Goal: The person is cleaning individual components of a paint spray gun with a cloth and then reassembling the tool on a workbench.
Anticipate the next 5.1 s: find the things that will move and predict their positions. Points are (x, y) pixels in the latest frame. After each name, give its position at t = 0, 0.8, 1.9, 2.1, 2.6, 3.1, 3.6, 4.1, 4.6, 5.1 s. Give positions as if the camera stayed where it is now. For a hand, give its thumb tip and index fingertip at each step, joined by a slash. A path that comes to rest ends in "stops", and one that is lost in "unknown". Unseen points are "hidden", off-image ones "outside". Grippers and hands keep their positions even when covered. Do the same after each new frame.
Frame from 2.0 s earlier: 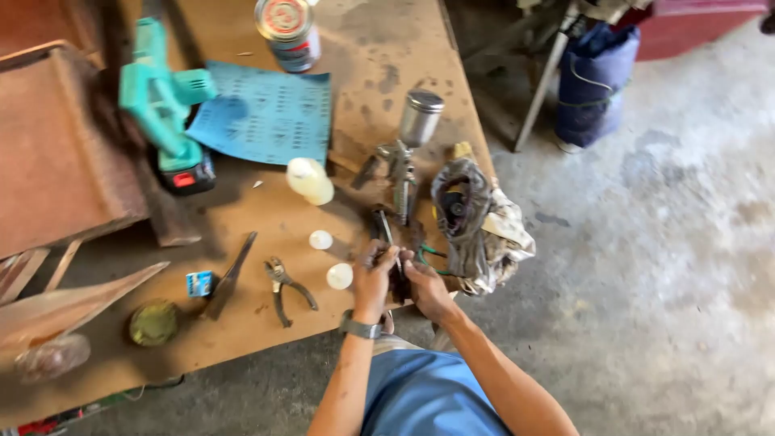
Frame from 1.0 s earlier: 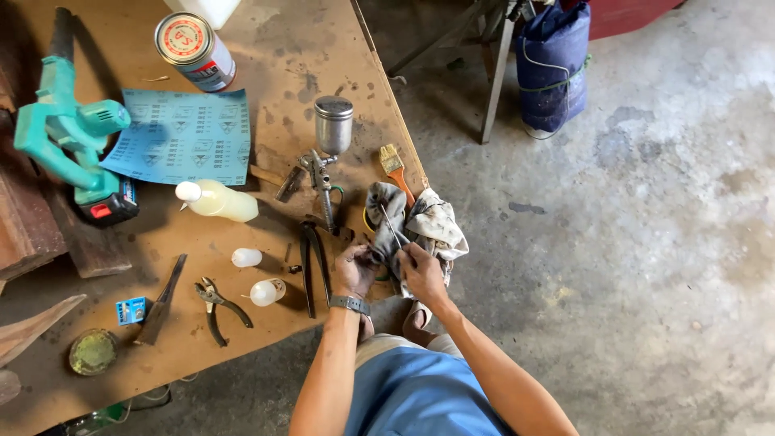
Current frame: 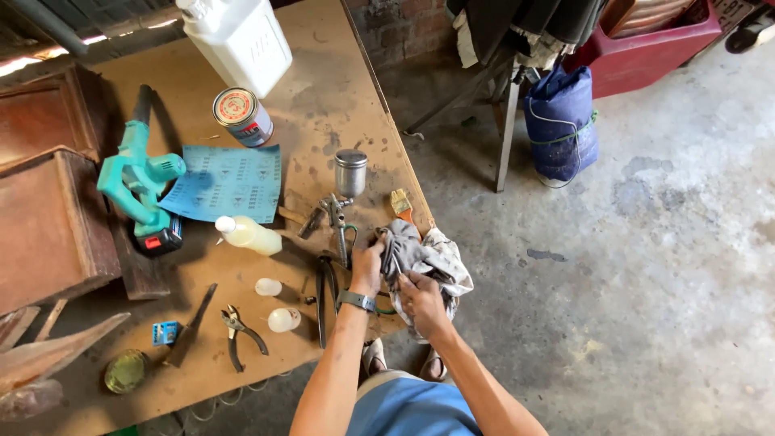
gray cleaning rag: (402, 252) (423, 273) (411, 290) (412, 298) (402, 296) (418, 291) (414, 294) (413, 293) (419, 284) (424, 288)
thin metal spray gun needle: (396, 266) hidden (398, 279) (396, 289) (390, 315) (409, 277) (404, 306) (420, 297) (416, 266) (414, 265)
left hand: (386, 233)/(388, 229) (403, 246)/(403, 249) (407, 281)/(408, 287) (395, 278)/(401, 287) (380, 265)/(387, 272) (414, 286)/(416, 288) (398, 264)/(400, 268) (403, 282)/(410, 289) (418, 280)/(421, 279) (422, 288)/(422, 285)
right hand: (401, 276)/(396, 286) (431, 297)/(429, 309) (410, 302)/(417, 318) (404, 330)/(408, 337) (392, 337)/(389, 345) (415, 319)/(417, 322) (406, 324)/(405, 333) (420, 310)/(412, 317) (423, 304)/(423, 316) (426, 300)/(422, 310)

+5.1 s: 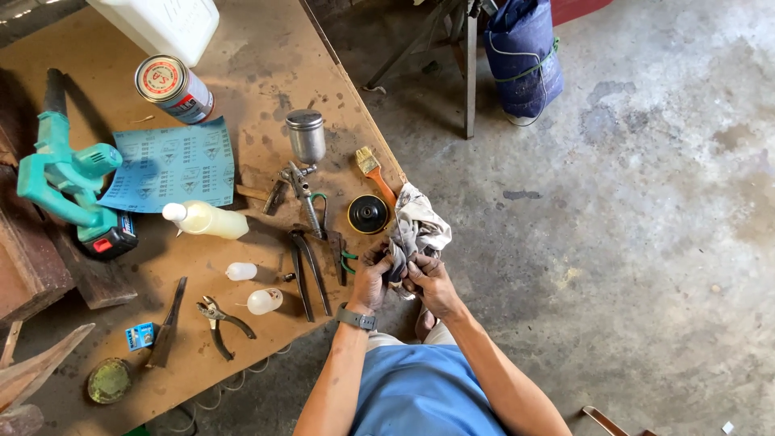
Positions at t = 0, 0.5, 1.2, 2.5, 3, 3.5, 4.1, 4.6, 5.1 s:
thin metal spray gun needle: (389, 228) (386, 228) (410, 198) (395, 204) (391, 211) (393, 221) (385, 224) (386, 223) hidden
left hand: (401, 251)/(400, 248) (400, 244)/(400, 235) (399, 245)/(404, 243) (389, 227)/(381, 213) (396, 230)/(402, 228) (396, 238)/(397, 243) (387, 235)/(370, 236) (385, 247)/(389, 239) (384, 232)/(383, 239)
right hand: (407, 263)/(404, 273) (402, 267)/(403, 279) (410, 170)/(405, 181) (378, 203)/(392, 204) (379, 204)/(390, 206) (389, 212)/(393, 219) (380, 215)/(383, 220) (378, 214)/(378, 223) (375, 216)/(375, 228)

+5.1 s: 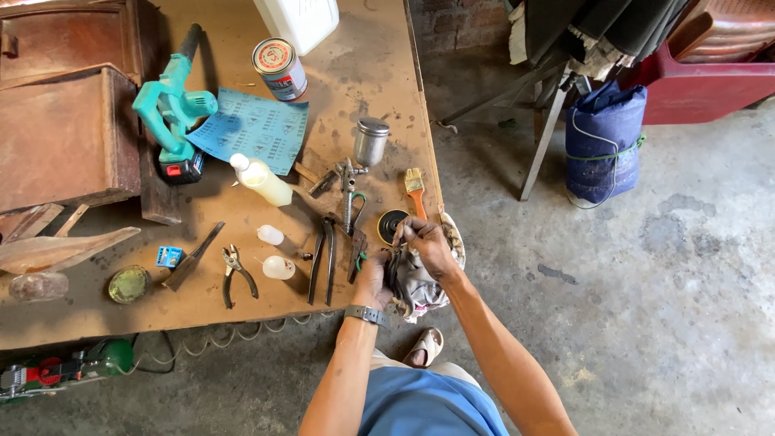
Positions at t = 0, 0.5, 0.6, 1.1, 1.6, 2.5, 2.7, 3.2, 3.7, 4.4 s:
gray cleaning rag: (413, 280) (406, 274) (389, 268) stops
thin metal spray gun needle: hidden hidden hidden (379, 252) (367, 205) (363, 203) (363, 200) (371, 198) (367, 194) (367, 193)
metal paint spray gun with cup: (355, 172) (355, 172) (355, 172) (355, 172) (355, 172) (363, 175) (366, 177) stops
left hand: (403, 247)/(400, 254) (384, 231)/(380, 220) (398, 221)/(397, 231) (370, 228)/(369, 236) (324, 205)/(329, 203) (344, 210)/(344, 199) (349, 207)/(349, 200) (358, 213)/(353, 203) (363, 218)/(356, 204) (364, 218)/(358, 204)
right hand: (399, 225)/(394, 236) (417, 222)/(414, 207) (411, 230)/(406, 206) (390, 264)/(386, 273) (383, 234)/(380, 239) (371, 224)/(373, 224) (371, 216)/(372, 218) (372, 201)/(378, 208) (366, 197)/(370, 207) (364, 194)/(371, 201)

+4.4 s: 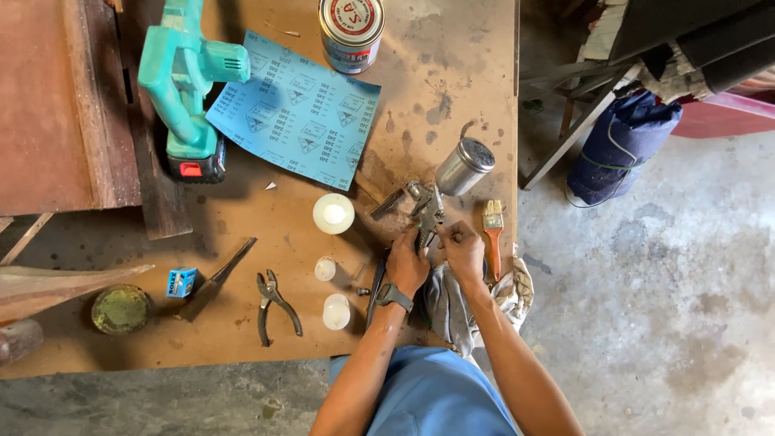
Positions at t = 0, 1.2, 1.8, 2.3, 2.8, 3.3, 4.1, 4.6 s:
left hand: (424, 247)/(417, 227) (422, 244)/(415, 228) (423, 247)/(417, 229) (423, 245)/(416, 223) (429, 246)/(411, 218) (407, 268)/(399, 251) (425, 288)/(429, 283) (381, 311)/(373, 279)
right hand: (438, 229)/(443, 236) (437, 231)/(442, 233) (443, 239)/(444, 239) (437, 229)/(439, 229) (437, 230)/(441, 229) (443, 230)/(446, 229) (426, 282)/(423, 282) (460, 248)/(464, 245)

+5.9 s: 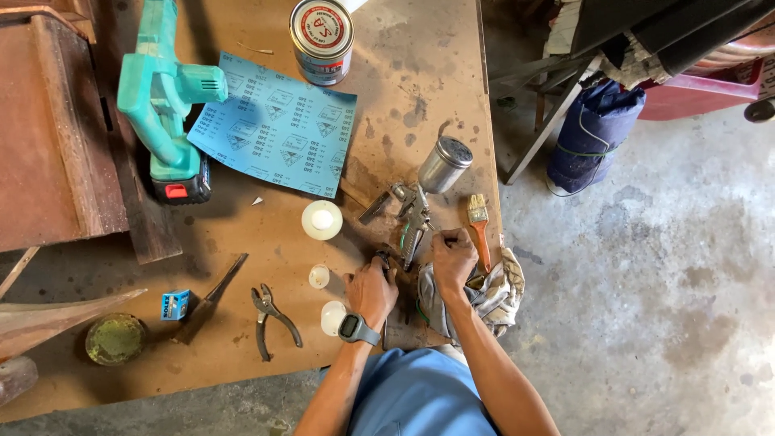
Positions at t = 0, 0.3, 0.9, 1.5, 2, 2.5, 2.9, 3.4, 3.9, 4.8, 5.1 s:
small metal adjustment knob: (385, 260) (390, 260) (421, 257) (440, 239) (432, 234) stops
left hand: (392, 269)/(386, 272) (396, 267)/(389, 271) (420, 244)/(420, 254) (408, 230)/(398, 214) (426, 236)/(418, 201) (422, 227)/(418, 201) (422, 225)/(417, 202) (420, 222)/(416, 199) (424, 236)/(401, 200) (433, 226)/(416, 213) (430, 224)/(415, 215)
right hand: (436, 236)/(439, 239) (428, 226)/(431, 227) (426, 264)/(432, 252) (436, 240)/(443, 236) (431, 236)/(436, 232) (431, 234)/(433, 236) (429, 233)/(432, 233) (436, 234)/(436, 234) (432, 245)/(435, 244) (444, 224)/(437, 245) (430, 237)/(438, 235)

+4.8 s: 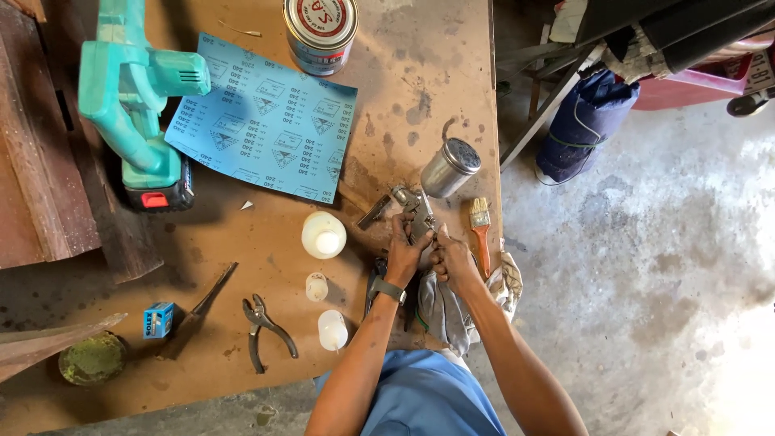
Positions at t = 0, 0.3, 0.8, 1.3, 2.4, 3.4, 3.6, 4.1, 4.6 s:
metal paint spray gun with cup: (424, 202) (423, 203) (422, 203) (421, 202) (498, 221) (651, 352) (665, 370) (677, 368) (670, 359)
small metal adjustment knob: (435, 236) (433, 238) (431, 237) (428, 227) (494, 254) (613, 370) (639, 400) hidden hidden
left hand: (433, 232)/(414, 217) (429, 229)/(413, 218) (422, 228)/(414, 217) (418, 226)/(414, 217) (479, 266)/(465, 239) (598, 386)/(639, 374) (621, 401)/(662, 392) (595, 359)/(628, 349) (588, 356)/(618, 349)
right hand: (442, 226)/(434, 247) (429, 242)/(437, 240) (433, 238)/(435, 245) (427, 246)/(434, 245) (491, 262)/(490, 270) (604, 376)/(604, 376) (608, 394)/(613, 368) (678, 416)/(672, 393) (671, 404)/(670, 375)

